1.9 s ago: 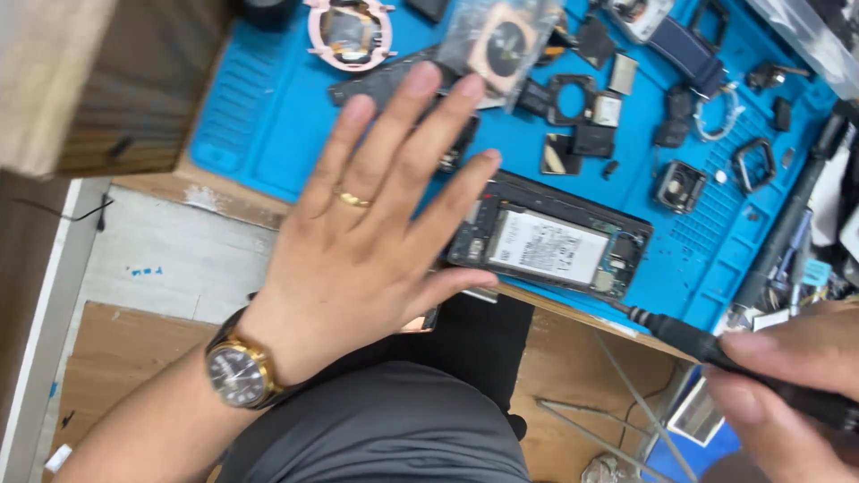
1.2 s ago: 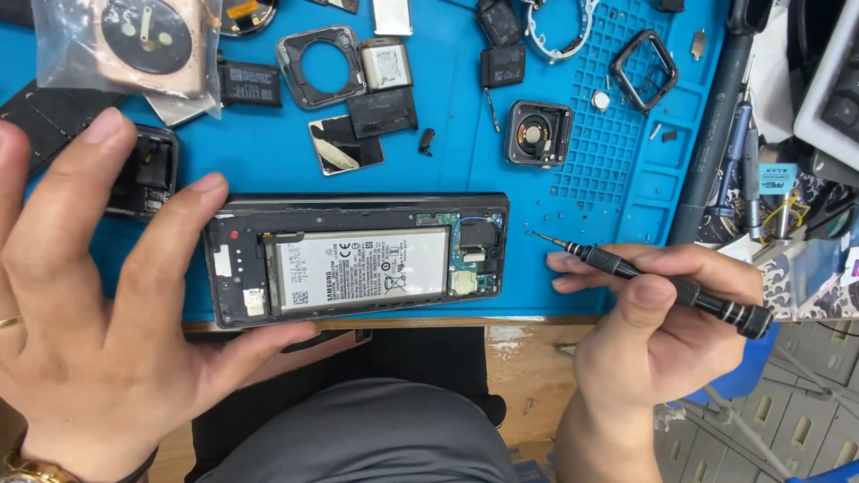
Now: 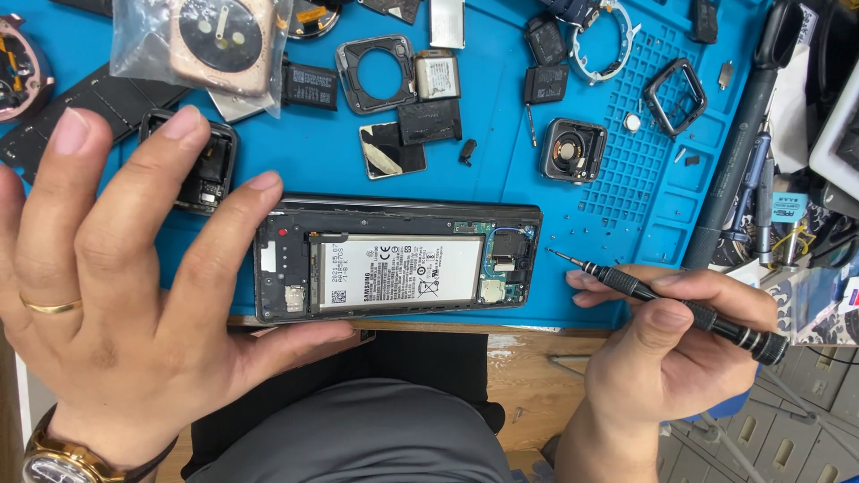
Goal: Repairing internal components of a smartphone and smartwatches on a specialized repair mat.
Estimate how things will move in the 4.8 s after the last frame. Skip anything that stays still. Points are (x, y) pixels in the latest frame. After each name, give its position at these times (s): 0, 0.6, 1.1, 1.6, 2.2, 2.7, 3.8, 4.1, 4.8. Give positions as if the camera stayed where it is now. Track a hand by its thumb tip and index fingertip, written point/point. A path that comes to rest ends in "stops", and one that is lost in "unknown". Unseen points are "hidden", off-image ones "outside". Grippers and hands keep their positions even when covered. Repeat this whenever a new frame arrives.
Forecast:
black precision screwdriver: (674, 307) (706, 315) (455, 351) (403, 381) (426, 310) (429, 311) (715, 308) (713, 305) (710, 341)
left hand: (366, 354)/(263, 174) (355, 355)/(256, 174) (276, 383)/(229, 182) (335, 362)/(222, 183) (337, 352)/(199, 205) (308, 378)/(194, 210) (335, 347)/(246, 183) (334, 348)/(245, 182) (356, 359)/(247, 185)
right hand: (671, 304)/(670, 284) (725, 325)/(706, 290) (400, 360)/(467, 311) (349, 367)/(397, 335) (419, 383)/(446, 302) (403, 369)/(508, 339) (702, 286)/(702, 283) (697, 284)/(700, 281) (695, 338)/(723, 320)

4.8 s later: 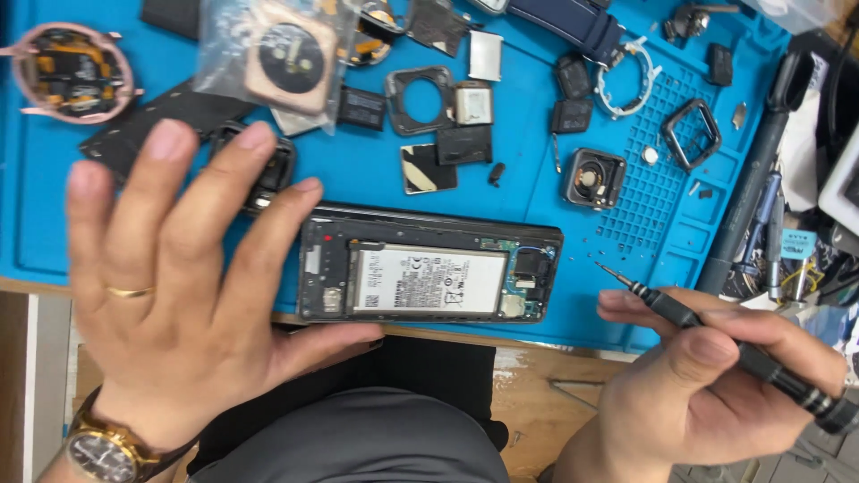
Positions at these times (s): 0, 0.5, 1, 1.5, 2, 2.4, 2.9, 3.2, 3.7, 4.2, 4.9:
black precision screwdriver: (725, 343) (686, 313) (691, 296) (698, 308) (701, 324) (698, 324) (701, 325) (699, 322) (693, 321) (711, 343) (407, 350)
left hand: (392, 346)/(307, 179) (378, 341)/(303, 177) (385, 340)/(304, 171) (391, 343)/(307, 173) (396, 343)/(308, 173) (395, 339)/(301, 173) (396, 344)/(310, 171) (391, 343)/(306, 172) (388, 343)/(302, 169) (385, 331)/(299, 171) (328, 345)/(275, 173)
right hand: (712, 336)/(737, 328) (677, 294)/(691, 293) (679, 277)/(670, 277) (696, 288)/(687, 287) (704, 308)/(691, 301) (694, 310)/(670, 304) (699, 308)/(670, 307) (700, 305)/(673, 303) (691, 303)/(666, 303) (708, 325)/(695, 312) (347, 324)/(415, 305)

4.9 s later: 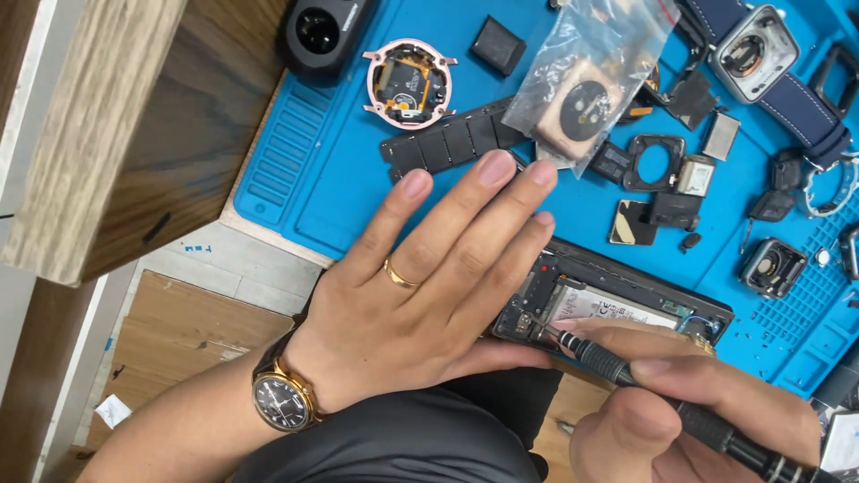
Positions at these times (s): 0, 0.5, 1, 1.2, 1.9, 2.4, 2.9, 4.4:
black precision screwdriver: (678, 411) (603, 360) (578, 334) (581, 339) outside outside outside outside
left hand: (572, 379)/(553, 210) (564, 374)/(533, 201) (564, 387)/(545, 213) (569, 390)/(551, 213) (582, 379)/(559, 215) (519, 346)/(506, 193) (530, 353)/(504, 195) (583, 370)/(549, 200)
right hand: (635, 375)/(657, 364) (613, 345)/(656, 342) (562, 368)/(678, 392) (552, 375)/(695, 407) outside outside/(852, 409) outside outside

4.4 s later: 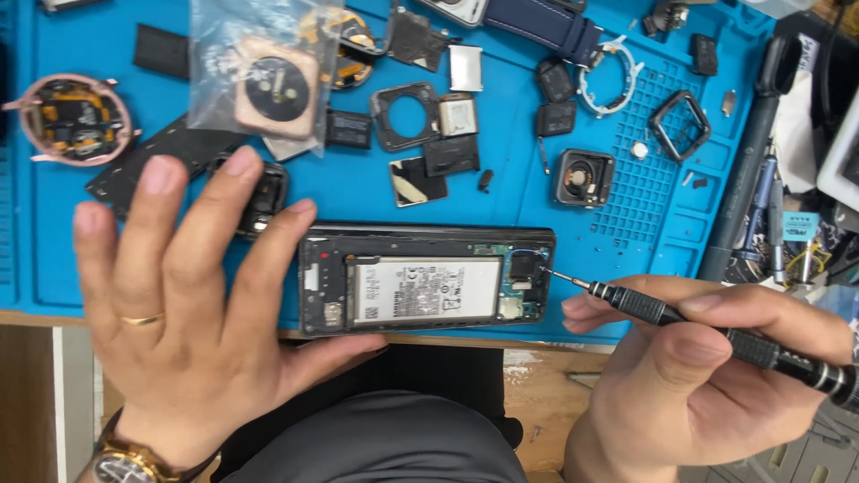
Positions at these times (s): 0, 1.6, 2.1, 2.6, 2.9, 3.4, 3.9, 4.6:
black precision screwdriver: (705, 331) hidden hidden (724, 283) (716, 315) (705, 282) (710, 287) (457, 326)
left hand: (393, 352)/(302, 203) (335, 360)/(256, 204) (326, 361)/(262, 200) (362, 361)/(289, 212) (388, 352)/(296, 204) (390, 346)/(283, 204) (391, 357)/(289, 203) (332, 373)/(274, 211)

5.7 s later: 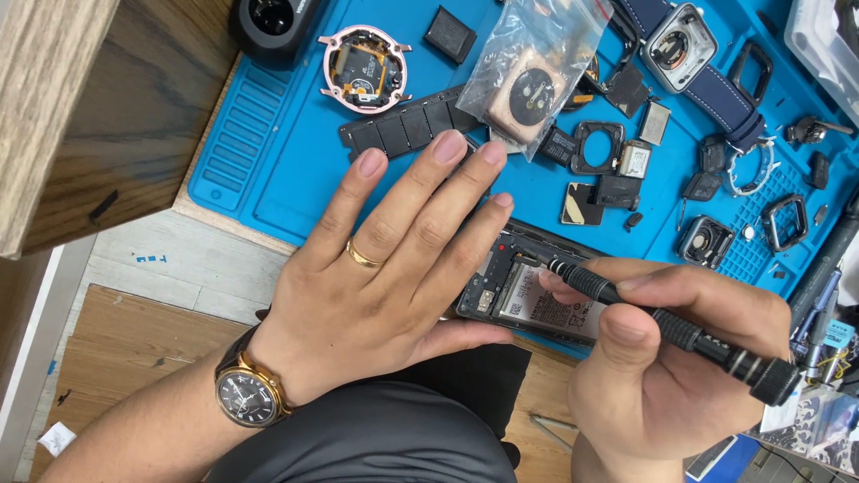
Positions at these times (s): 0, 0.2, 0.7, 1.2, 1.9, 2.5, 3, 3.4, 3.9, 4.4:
black precision screwdriver: (662, 325) (674, 323) (686, 318) (687, 323) (657, 324) (658, 322) (659, 323) (664, 323) (660, 319) (657, 323)
left hand: (527, 350)/(510, 191) (529, 353)/(513, 230) (513, 346)/(518, 242) (516, 342)/(519, 240) (526, 337)/(505, 250) (526, 337)/(505, 246) (523, 337)/(510, 244) (530, 333)/(506, 244) (526, 339)/(503, 245) (520, 333)/(505, 246)
right hand: (623, 304)/(645, 286) (641, 306)/(661, 287) (654, 299)/(677, 281) (644, 305)/(666, 287) (624, 305)/(647, 287) (624, 300)/(647, 283) (627, 303)/(644, 288) (632, 304)/(657, 287) (624, 298)/(646, 280) (616, 304)/(643, 284)

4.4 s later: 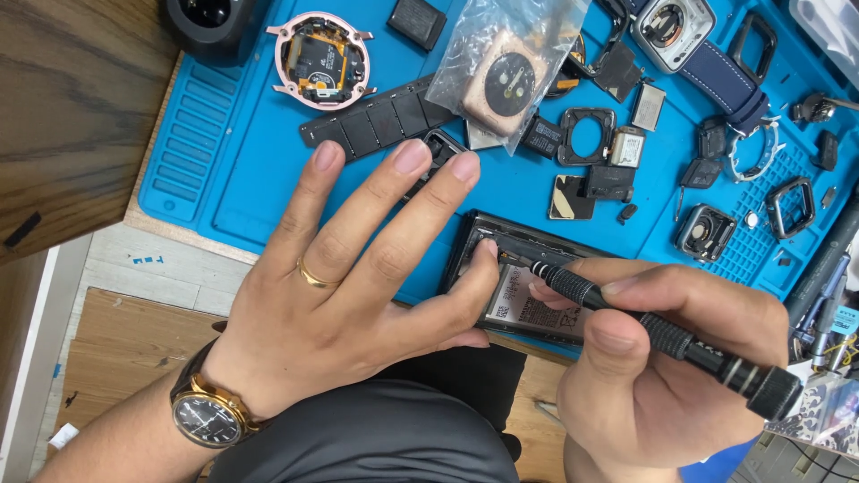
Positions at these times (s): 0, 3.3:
left hand: (505, 343)/(488, 249) (453, 406)/(473, 365)
right hand: (607, 312)/(639, 285) outside

